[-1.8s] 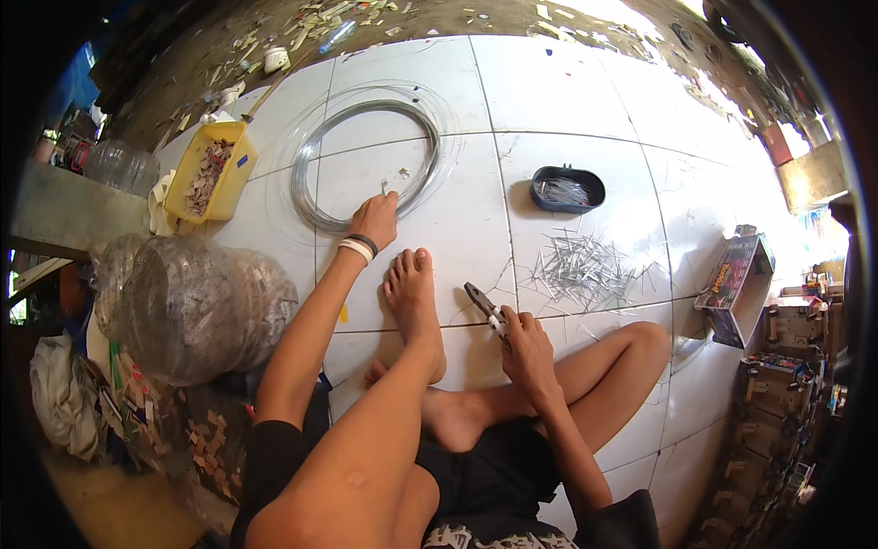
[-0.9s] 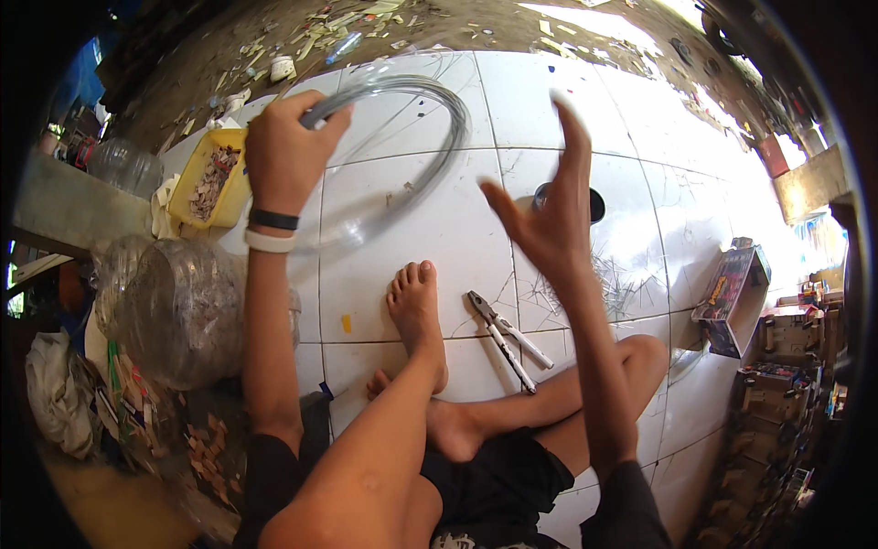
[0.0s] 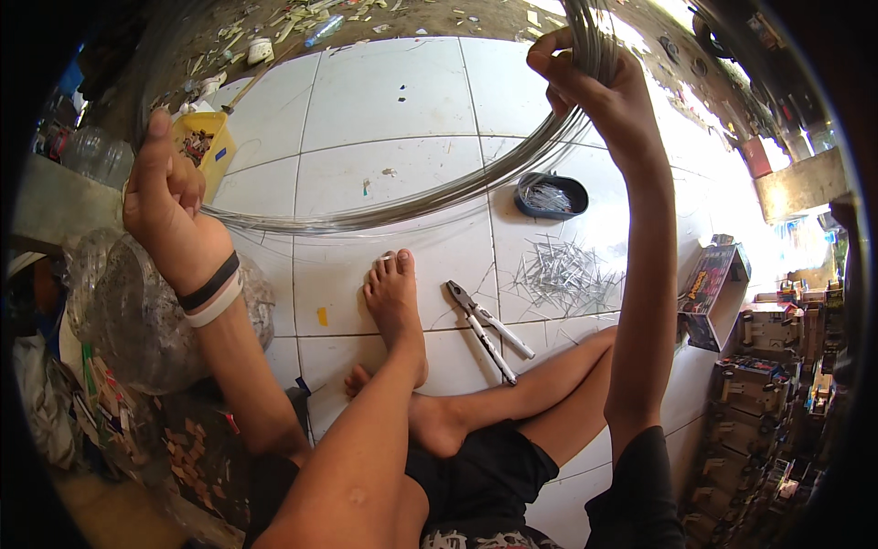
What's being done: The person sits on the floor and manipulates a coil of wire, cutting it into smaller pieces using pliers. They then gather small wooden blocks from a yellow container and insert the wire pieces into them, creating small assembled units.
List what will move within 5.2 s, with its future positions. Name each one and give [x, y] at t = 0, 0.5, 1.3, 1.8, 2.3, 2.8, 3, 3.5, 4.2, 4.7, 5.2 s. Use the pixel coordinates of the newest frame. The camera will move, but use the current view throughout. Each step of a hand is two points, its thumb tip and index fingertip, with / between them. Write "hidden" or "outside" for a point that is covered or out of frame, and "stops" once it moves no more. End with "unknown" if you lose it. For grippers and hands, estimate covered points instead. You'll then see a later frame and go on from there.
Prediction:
coil of silver wire: [370, 96] [361, 68] [378, 156] [343, 129] [336, 92] [367, 93] [386, 87] [401, 134] [389, 149] [362, 157] [353, 158]
left hand: [156, 120]/[158, 186] [208, 132]/[224, 173] [282, 171]/[274, 183] [226, 177]/[228, 217] [154, 183]/[178, 226] [235, 157]/[246, 193] [306, 163]/[301, 167] [291, 160]/[202, 131] [365, 107]/[352, 98] [355, 115]/[339, 100] [326, 119]/[312, 113]
right hand: [538, 60]/[533, 61] outside/[517, 19] [474, 121]/[473, 67] [489, 124]/[490, 36] [511, 77]/[488, 39] [543, 23]/[556, 58] [499, 4]/[521, 48] [408, 94]/[432, 89] [383, 117]/[406, 100] [488, 93]/[474, 92] [509, 143]/[499, 132]

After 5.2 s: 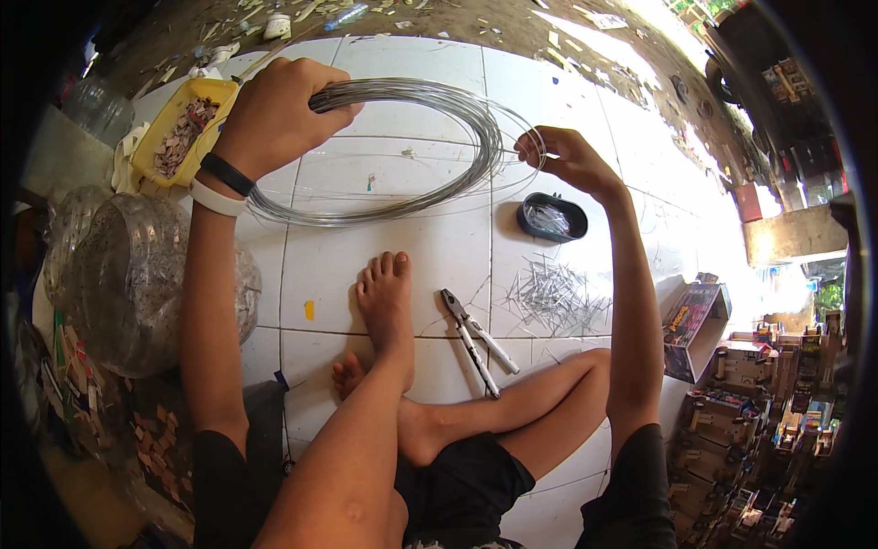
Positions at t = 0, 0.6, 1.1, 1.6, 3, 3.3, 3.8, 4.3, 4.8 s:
coil of silver wire: [370, 151] [373, 152] [378, 154] [366, 157] [364, 140] [353, 161] [429, 196] [427, 161] [470, 128]
left hand: [355, 105]/[339, 96] [347, 110]/[327, 106] [344, 113]/[330, 101] [349, 110]/[311, 111] [368, 75]/[333, 70] [379, 104]/[329, 111] [480, 144]/[452, 140] [443, 84]/[408, 58] [541, 43]/[490, 32]
right hand: [524, 160]/[516, 148] [533, 170]/[523, 159] [515, 183]/[504, 173] [660, 87]/[652, 78] [758, 264]/[748, 272] [748, 320]/[743, 314] [727, 258]/[742, 214] [805, 195]/[810, 168] [698, 45]/[693, 7]

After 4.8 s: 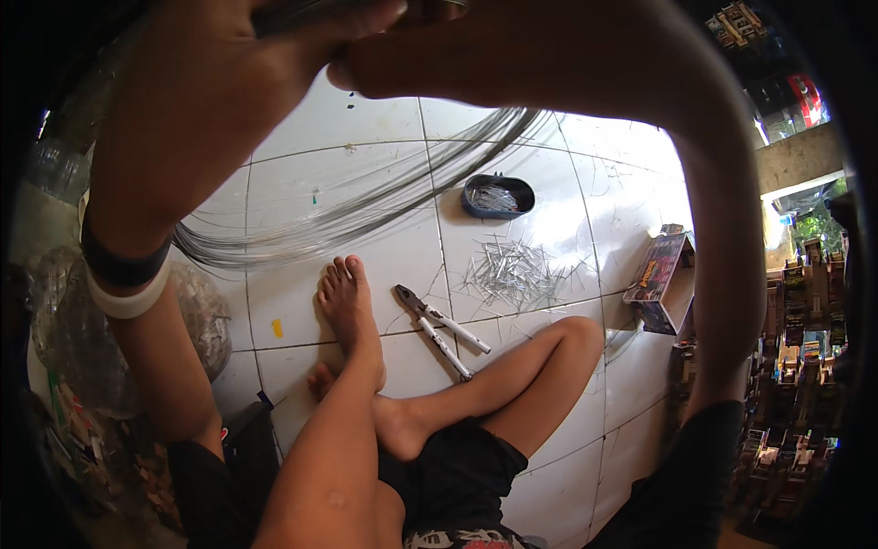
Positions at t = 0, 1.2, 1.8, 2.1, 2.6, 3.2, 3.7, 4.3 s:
coil of silver wire: [357, 130] [354, 120] [317, 98] [351, 72] [368, 164] [364, 170] stops
left hand: [390, 37]/[352, 40] [214, 113]/[208, 171] [106, 180]/[150, 228] [155, 141]/[173, 196] [261, 179]/[259, 231] [253, 179]/[256, 231] [266, 196]/[260, 212] [279, 196]/[274, 193]
right hand: outside [499, 70]/[498, 56] [511, 94]/[513, 99] [525, 84]/[534, 114] [461, 167]/[468, 195] [447, 184]/[457, 195] [449, 185]/[463, 204] [458, 179]/[468, 210]

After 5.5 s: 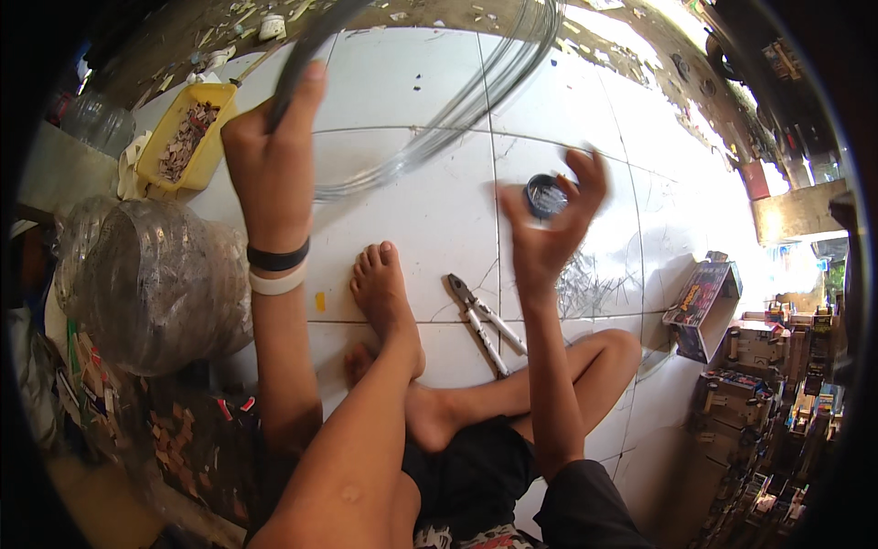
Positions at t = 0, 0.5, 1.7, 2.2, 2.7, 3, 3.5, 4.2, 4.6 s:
coil of silver wire: [405, 75] [466, 122] [329, 209] [321, 259] [335, 231] [327, 237] [363, 195] [391, 176] [392, 179]
black tie strap: hidden hidden hidden hidden hidden hidden [333, 285] [399, 139] [400, 138]
left hand: [317, 75]/[299, 152] [316, 84]/[269, 173] [367, 287]/[332, 275] [357, 207]/[331, 221] [133, 505]/[143, 496] [200, 499]/[207, 504] [303, 302]/[307, 283] [373, 112]/[396, 132] [379, 113]/[404, 138]
right hand: [496, 191]/[580, 155] [434, 264]/[438, 246] [360, 145]/[399, 150] [367, 201]/[367, 196] [363, 169]/[369, 159] [352, 190]/[364, 175] [349, 161]/[381, 169] [405, 143]/[391, 92] [419, 90]/[420, 93]

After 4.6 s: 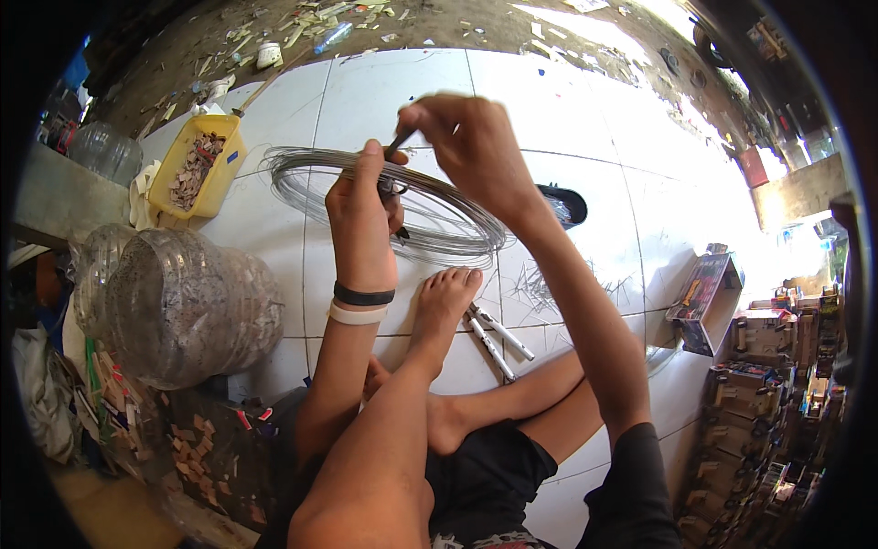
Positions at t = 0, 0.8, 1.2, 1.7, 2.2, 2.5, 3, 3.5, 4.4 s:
coil of silver wire: [387, 203] [403, 188] [428, 217] [431, 205] [435, 212] [436, 217] [436, 206] [450, 210] [459, 210]
black tie strap: [391, 165] [406, 180] [441, 188] [415, 179] [462, 215] [467, 220] [457, 194] [491, 205] [484, 200]
left hand: [370, 144]/[395, 164] [372, 115]/[404, 133] [391, 184]/[434, 187] [380, 176]/[420, 167] [436, 175]/[476, 177] [436, 194]/[461, 191] [418, 190]/[457, 184] [432, 186]/[480, 184] [459, 205]/[489, 239]
right hand: [404, 121]/[406, 122] [419, 210]/[413, 220] [441, 75]/[418, 101] [370, 215]/[363, 193] [458, 227]/[474, 238] [445, 223]/[447, 222] [429, 159]/[457, 113] [509, 237]/[557, 187] [501, 140]/[478, 150]

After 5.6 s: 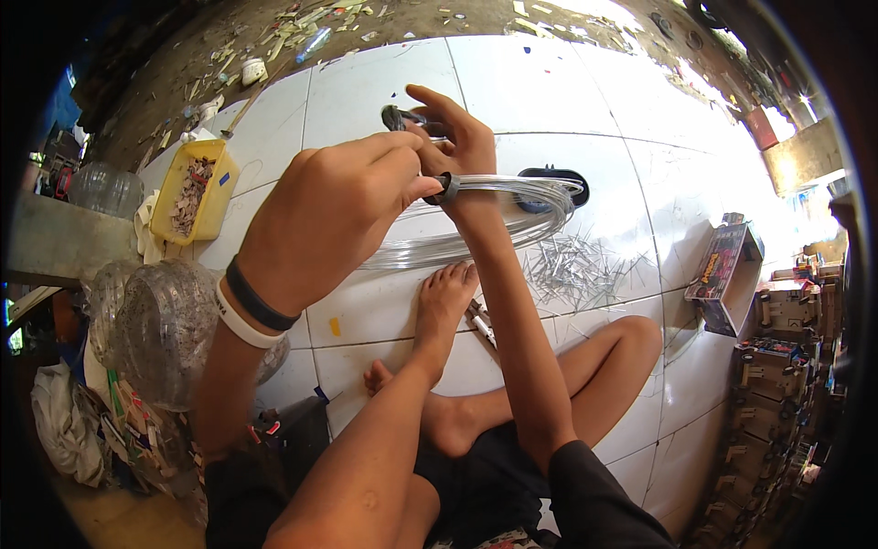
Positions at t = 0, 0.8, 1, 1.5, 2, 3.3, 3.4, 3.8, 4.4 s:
coil of silver wire: [439, 220] [461, 232] [470, 216] [404, 159] [430, 217] [398, 215] [402, 212] [380, 212] [398, 211]
black tie strap: [439, 181] [487, 132] [488, 131] [426, 69] [389, 115] [348, 170] [330, 167] [342, 154] [402, 170]
left hand: [430, 189]/[406, 176] [433, 206]/[421, 185] [400, 153]/[371, 170] [359, 86]/[375, 83] [378, 140]/[376, 152] [320, 140]/[331, 142] [307, 142]/[325, 155] [330, 127]/[335, 150] [342, 156]/[331, 171]
right hand: [395, 130]/[408, 95] [463, 142]/[447, 160] [504, 97]/[472, 123] [382, 103]/[376, 101] [381, 106]/[391, 135] [404, 108]/[407, 84] [375, 136]/[389, 111] [363, 147]/[382, 152] [469, 179]/[481, 177]

